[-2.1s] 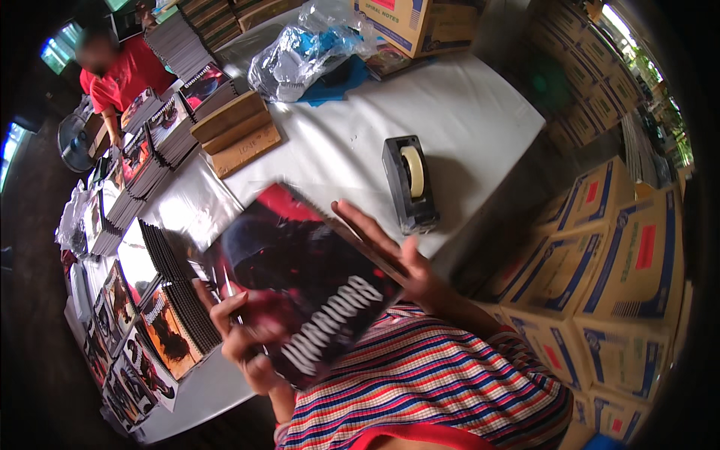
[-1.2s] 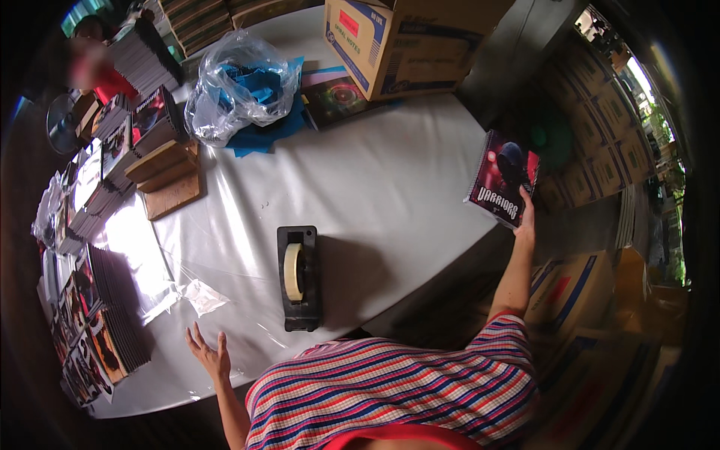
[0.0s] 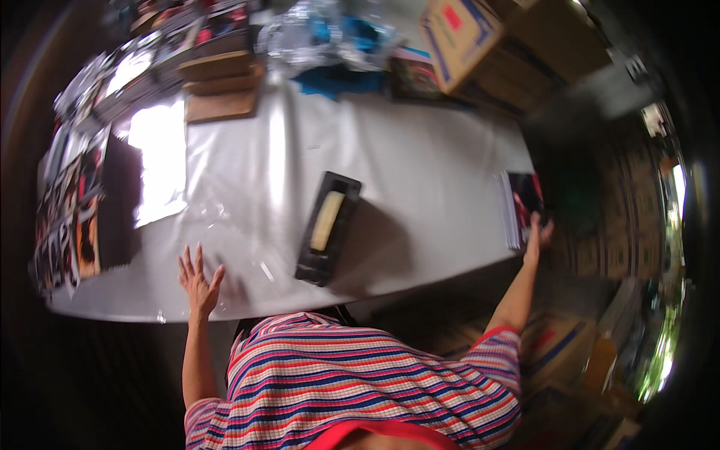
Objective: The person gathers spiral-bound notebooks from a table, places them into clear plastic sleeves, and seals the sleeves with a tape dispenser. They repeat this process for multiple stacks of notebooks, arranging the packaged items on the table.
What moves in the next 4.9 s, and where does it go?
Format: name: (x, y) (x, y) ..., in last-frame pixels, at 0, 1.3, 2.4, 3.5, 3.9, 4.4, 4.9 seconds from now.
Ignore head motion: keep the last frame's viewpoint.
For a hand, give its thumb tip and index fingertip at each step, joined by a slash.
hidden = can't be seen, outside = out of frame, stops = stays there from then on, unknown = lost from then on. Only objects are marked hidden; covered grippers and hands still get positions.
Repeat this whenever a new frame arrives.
stack of assorted spiral notebooks: hidden (47, 241) (98, 315) (84, 313) (85, 313) (72, 313) (71, 304)
left hand: (223, 270)/(200, 245) (69, 283)/(80, 263) (97, 333)/(98, 317) (85, 337)/(84, 320) (88, 334)/(86, 316) (76, 343)/(76, 318) (73, 330)/(71, 309)
right hand: (533, 213)/(550, 218) (55, 258)/(49, 241) (61, 268)/(53, 247) (59, 270)/(55, 260) (60, 311)/(52, 301) (73, 315)/(70, 315) (53, 214)/(54, 207)

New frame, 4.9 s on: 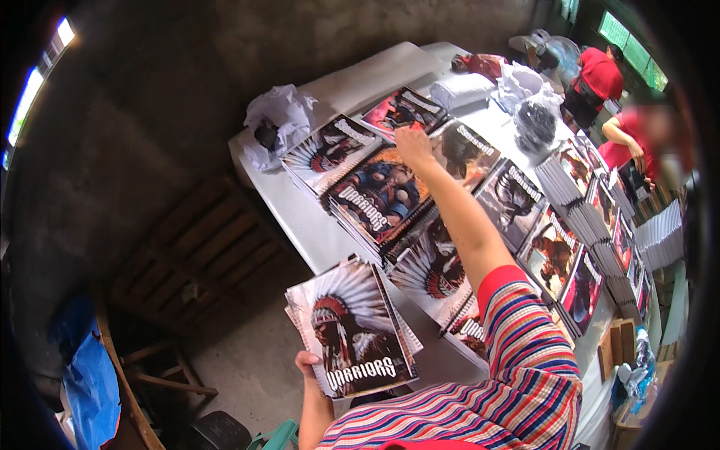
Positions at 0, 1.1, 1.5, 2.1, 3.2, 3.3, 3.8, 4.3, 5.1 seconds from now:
stack of assorted spiral notebooks: (352, 328) (412, 315) (431, 336) (432, 332) (463, 378) (465, 379) (540, 420) outside (545, 426)
left hand: (311, 359)/(331, 320) (337, 311)/(364, 287) (363, 330)/(403, 294) (375, 353)/(411, 299) (426, 354)/(458, 329) (427, 355)/(458, 330) (470, 406)/(500, 381) (530, 434)/(547, 426) (532, 434)/(541, 410)
right hand: (396, 141)/(403, 135) (499, 222)/(495, 205) (495, 215)/(498, 196) (521, 249)/(539, 233) (561, 298)/(563, 286) (559, 303)/(565, 289) outside outside (540, 447)/(560, 419)

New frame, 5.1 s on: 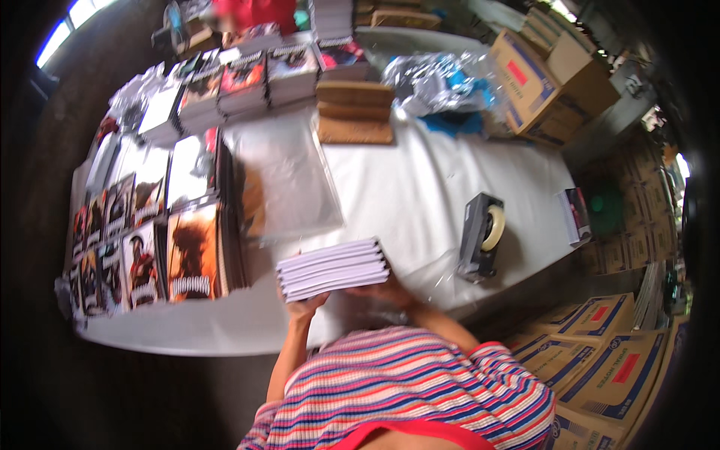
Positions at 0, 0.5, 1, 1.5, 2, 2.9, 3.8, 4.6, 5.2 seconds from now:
stack of assorted spiral notebooks: (333, 270) (333, 275) (410, 242) (559, 296) (548, 313) (491, 290) (399, 248) (364, 250) (360, 243)
clear plastic wrapping sheet: (388, 281) (388, 281) (388, 281) (388, 281) (406, 293) (371, 272) (349, 298) (349, 298) (344, 284)
left hand: (330, 290)/(304, 266) (330, 278)/(303, 261) (311, 289)/(262, 254) (343, 290)/(335, 273) (340, 260)/(322, 240) (368, 266)/(333, 251) (303, 295)/(260, 247) (363, 253)/(329, 242) (300, 292)/(252, 268)
right hand: (349, 295)/(357, 242) (351, 273)/(355, 237) (421, 279)/(420, 249) (547, 301)/(545, 284) (543, 323)/(537, 304) (506, 323)/(488, 302) (413, 287)/(413, 260) (376, 261)/(372, 240) (367, 247)/(369, 245)

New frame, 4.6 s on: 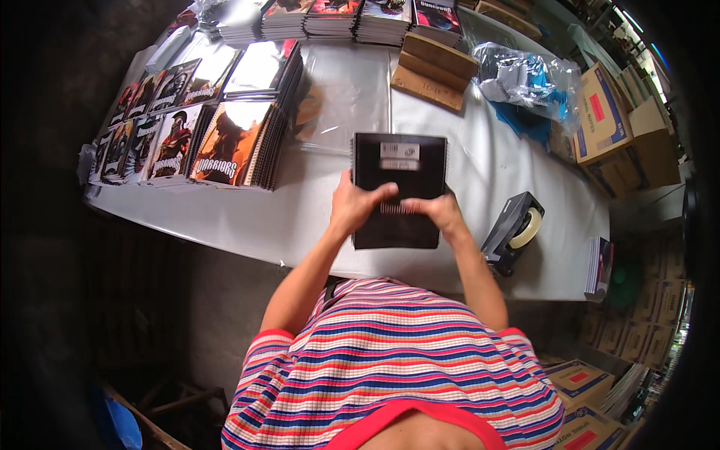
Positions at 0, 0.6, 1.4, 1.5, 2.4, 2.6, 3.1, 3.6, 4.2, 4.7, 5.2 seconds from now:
clear plastic wrapping sheet: (388, 208) (369, 198) (401, 185) (398, 179) (401, 193) (398, 194) (412, 191) (407, 183) (389, 169) (390, 164) (390, 158)
left hand: (396, 193)/(367, 173) (320, 209)/(282, 171) (386, 203)/(381, 141) (390, 205)/(384, 146) (379, 269)/(391, 222) (359, 270)/(378, 252) (376, 211)/(382, 183) (389, 204)/(400, 180) (396, 206)/(408, 191) (382, 214)/(401, 189) (381, 217)/(382, 175)
right hand: (405, 205)/(408, 185) (401, 192)/(403, 192) (396, 192)/(401, 185) (396, 193)/(401, 187) (391, 186)/(434, 162) (392, 185)/(434, 162) (455, 211)/(491, 203) (454, 217)/(466, 201) (448, 201)/(439, 187) (427, 108)/(433, 94) (405, 194)/(391, 183)

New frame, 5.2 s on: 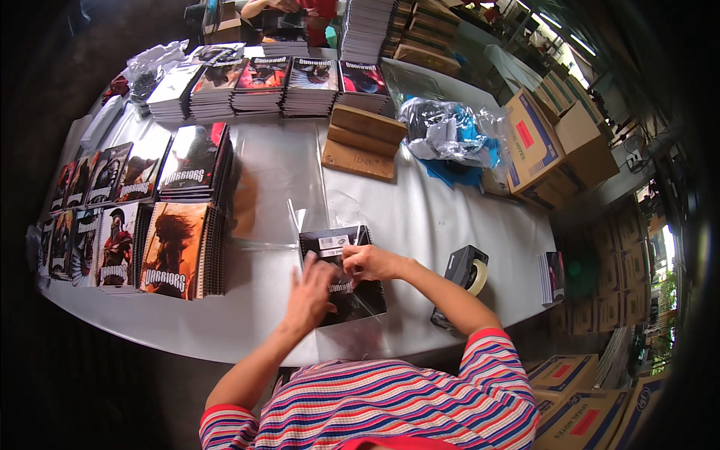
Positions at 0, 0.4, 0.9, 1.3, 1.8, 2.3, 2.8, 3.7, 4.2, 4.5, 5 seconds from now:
stack of assorted spiral notebooks: (342, 276) (341, 277) (338, 274) (340, 277) (339, 276) (342, 277) (341, 275) (355, 288) (358, 291) stops
clear plastic wrapping sheet: (344, 279) (341, 279) (340, 283) (343, 287) (341, 285) (343, 287) (343, 286) (355, 292) (360, 297) stops
left hand: (335, 306)/(328, 266) (349, 309)/(335, 257) (325, 287)/(317, 248) (324, 292)/(317, 245) (324, 291)/(318, 246) (328, 291)/(320, 244) (333, 284)/(301, 247) (343, 325)/(304, 252) (326, 316)/(314, 293) (322, 317)/(342, 297) (335, 323)/(355, 300)
right hand: (353, 281)/(339, 274) (338, 289)/(336, 281) (331, 313)/(316, 270) (472, 311)/(475, 310) (460, 332)/(463, 331) (327, 272)/(339, 226) (359, 276)/(367, 253) (408, 298)/(422, 248) (508, 342)/(523, 315) (387, 335)/(411, 288) (397, 342)/(428, 283)

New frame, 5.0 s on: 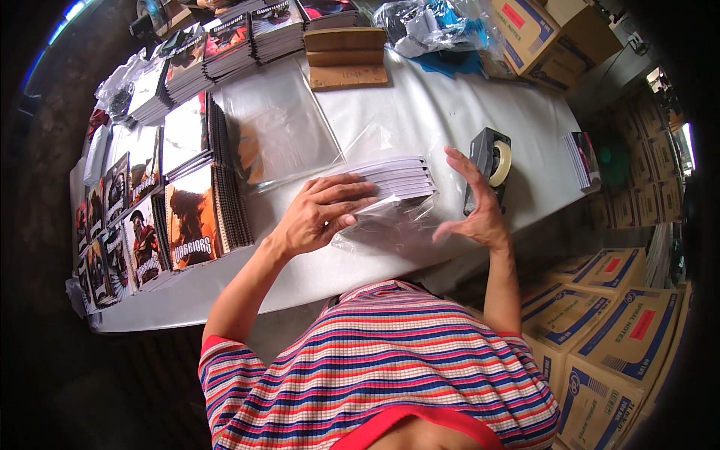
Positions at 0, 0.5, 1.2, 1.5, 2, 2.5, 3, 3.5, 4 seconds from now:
clear plastic wrapping sheet: (382, 199) (383, 195) (383, 202) (383, 199) (383, 199) (375, 199) (381, 198) (380, 193) (372, 185)
left hand: (360, 228)/(375, 199) (362, 240)/(380, 203) (354, 268)/(386, 189) (352, 269)/(382, 195) (350, 257)/(384, 193) (342, 249)/(388, 198) (365, 216)/(389, 198) (367, 193)/(357, 181) (353, 133)/(368, 129)
right hand: (433, 237)/(445, 162) (476, 214)/(502, 145) (420, 225)/(392, 190) (497, 195)/(507, 181) (504, 202)/(497, 207) (421, 186)/(410, 128) (432, 200)/(414, 144) (395, 194)/(398, 183) (389, 172)/(386, 141)

